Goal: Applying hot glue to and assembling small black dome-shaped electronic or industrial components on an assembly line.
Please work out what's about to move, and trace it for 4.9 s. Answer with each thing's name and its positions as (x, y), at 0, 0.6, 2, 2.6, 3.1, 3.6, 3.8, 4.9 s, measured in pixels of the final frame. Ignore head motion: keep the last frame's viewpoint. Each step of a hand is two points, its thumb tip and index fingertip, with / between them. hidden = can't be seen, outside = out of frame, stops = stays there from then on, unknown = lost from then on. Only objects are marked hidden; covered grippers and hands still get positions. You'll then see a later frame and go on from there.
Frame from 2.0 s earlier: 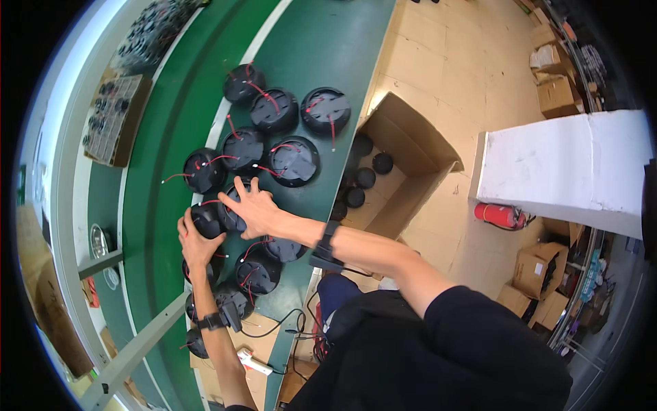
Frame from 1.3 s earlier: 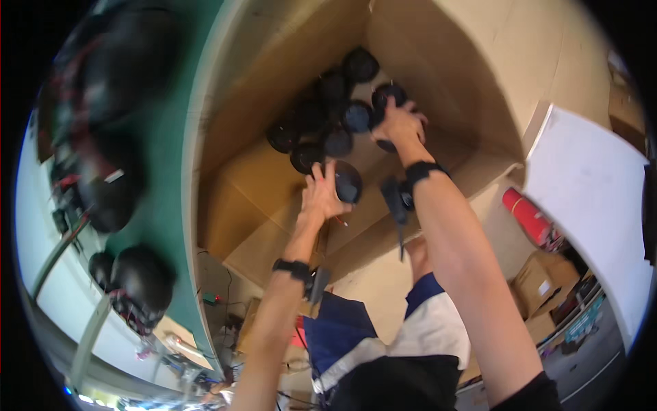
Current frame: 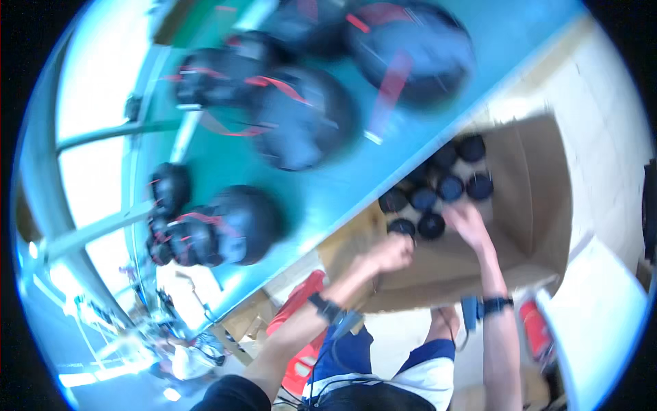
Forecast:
black dome housing with red wires: (203, 78) (217, 80) (99, 162) (441, 221) (452, 223) (450, 216) stops
black dome housing with red wires: (244, 82) (240, 82) (210, 120) (495, 203) (483, 215) (475, 212) stops
left hand: (408, 259)/(408, 251) (220, 109)/(210, 47) (116, 187)/(74, 154) (439, 245)/(444, 203) (452, 232)/(460, 215) (441, 257)/(442, 246) (420, 331)/(412, 319) (203, 201)/(165, 170)
right hand: (446, 210)/(448, 217) (263, 113)/(232, 46) (230, 188)/(210, 44) (476, 194)/(505, 199) (468, 210)/(498, 211) (472, 220)/(476, 227) (439, 256)/(439, 252) outside

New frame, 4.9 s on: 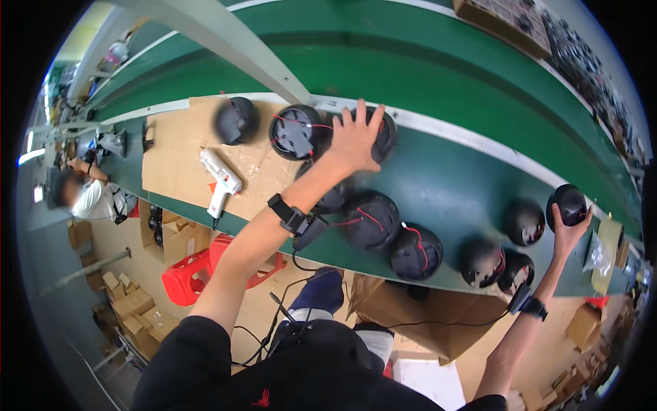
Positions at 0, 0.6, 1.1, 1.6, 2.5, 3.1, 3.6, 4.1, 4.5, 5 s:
black dome housing with red wires: (567, 206) (536, 346) (450, 299) (420, 243) hidden hidden hidden hidden hidden hidden
black dome housing with red wires: (370, 135) (432, 115) (422, 304) (406, 231) hidden hidden hidden hidden hidden hidden
left hand: (372, 164)/(381, 105) (442, 149)/(420, 61) (409, 321)/(432, 292) (399, 238)/(415, 219) (387, 296)/(386, 288) (357, 218)/(351, 214) (354, 224)/(350, 222) (316, 196)/(308, 196) (316, 195)/(312, 196) (319, 210)/(337, 172)
right hand: (558, 203)/(591, 206) (526, 363)/(551, 356) (434, 305)/(464, 295) (408, 250)/(431, 239) (442, 321)/(444, 314) (369, 252)/(408, 229) (377, 247)/(398, 227) (389, 232)/(393, 230) (388, 233)/(392, 230) (359, 244)/(380, 201)

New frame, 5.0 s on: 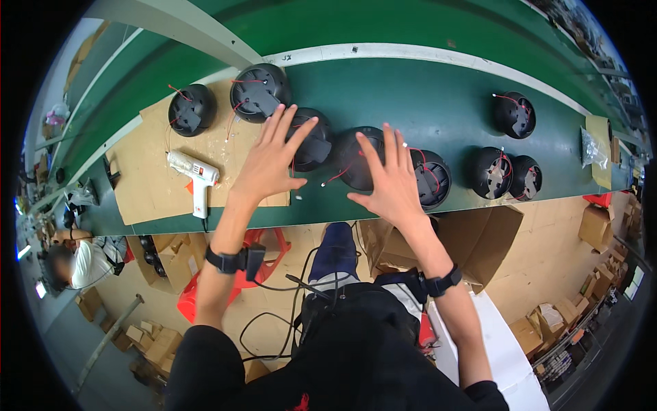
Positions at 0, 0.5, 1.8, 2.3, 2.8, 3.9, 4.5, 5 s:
black dome housing with red wires: (305, 139) (313, 171) (423, 175) hidden hidden hidden hidden hidden
black dome housing with red wires: (363, 158) (391, 253) (457, 187) hidden hidden hidden hidden hidden
left hand: (303, 167)/(310, 118) (304, 205)/(319, 135) (419, 181)/(441, 172) (457, 294)/(456, 282) unknown
right hand: (357, 188)/(365, 133) (370, 284)/(388, 236) (446, 189)/(457, 173) (465, 255)/(466, 247) (428, 268)/(428, 259) (430, 183)/(437, 184) (431, 187)/(432, 186) (496, 188)/(502, 183)

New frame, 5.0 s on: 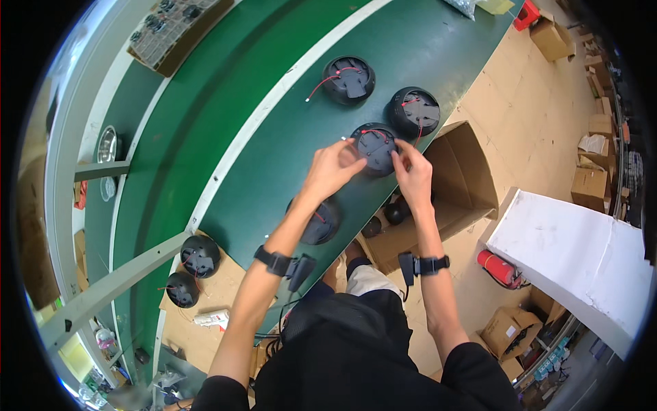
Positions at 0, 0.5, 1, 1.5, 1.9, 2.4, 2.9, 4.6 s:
black dome housing with red wires: (348, 80) (348, 80) (348, 80) (350, 82) (351, 83) (353, 82) (349, 85) (421, 237)
black dome housing with red wires: (414, 112) (414, 112) (414, 112) (414, 112) (414, 112) (413, 114) (416, 117) (462, 208)
left hand: (360, 164)/(352, 150) (371, 157)/(373, 154) (325, 112)/(328, 108) (335, 89)/(326, 82) (325, 81)/(321, 82) (360, 77)/(352, 74) (405, 111)/(399, 107) (429, 253)/(416, 216)
right hand: (395, 154)/(397, 144) (392, 137)/(394, 136) (394, 144)/(394, 140) (388, 152)/(391, 146) (387, 151)/(388, 147) (416, 138)/(417, 144) (420, 141)/(417, 147) (453, 226)/(479, 192)

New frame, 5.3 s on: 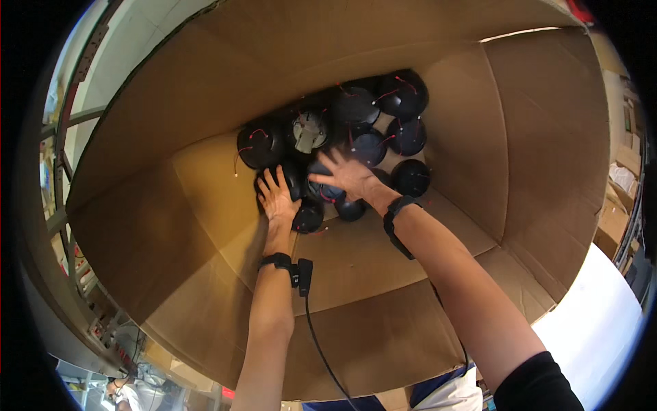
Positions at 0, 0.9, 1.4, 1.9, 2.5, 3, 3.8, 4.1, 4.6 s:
black dome housing with red wires: hidden hidden (476, 179) (405, 131) hidden hidden hidden hidden hidden
black dome housing with red wires: hidden hidden (394, 241) (360, 142) hidden hidden hidden hidden hidden
white hot glue gun: (82, 348) (82, 348) (82, 348) (82, 348) (82, 348) (82, 348) (82, 348) (82, 348) (97, 325)

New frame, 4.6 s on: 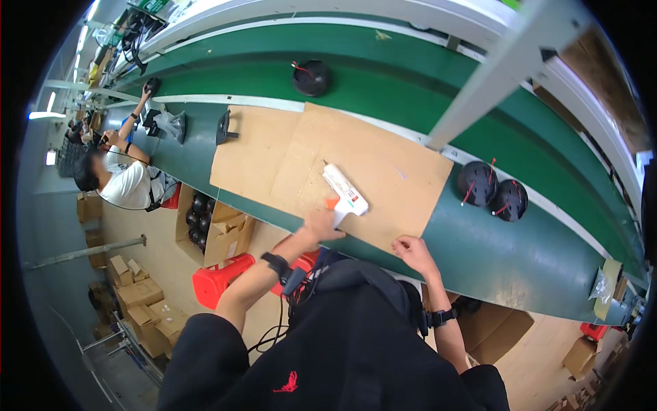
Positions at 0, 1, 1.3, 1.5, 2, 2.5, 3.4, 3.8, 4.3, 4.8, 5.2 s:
black dome housing with red wires: (311, 78) (339, 78) (332, 125) (310, 178) (308, 175) stops
white hot glue gun: (345, 194) (416, 195) (420, 221) (382, 217) (349, 204) (357, 201) (362, 197) (365, 197) (363, 199) (361, 201) (352, 199)
left hand: (344, 236)/(328, 220) (347, 103)/(339, 62) (331, 157)/(343, 110) (305, 210)/(316, 164) (316, 212)/(309, 163) stops
right hand: (396, 244)/(396, 247) (402, 212)/(410, 200) (401, 235)/(407, 223) (374, 231)/(378, 224) (342, 223)/(345, 219) (347, 226)/(357, 219) (353, 226)/(362, 217) (357, 226)/(366, 216) (354, 226)/(365, 217) (350, 228)/(362, 222) (343, 223)/(351, 218)

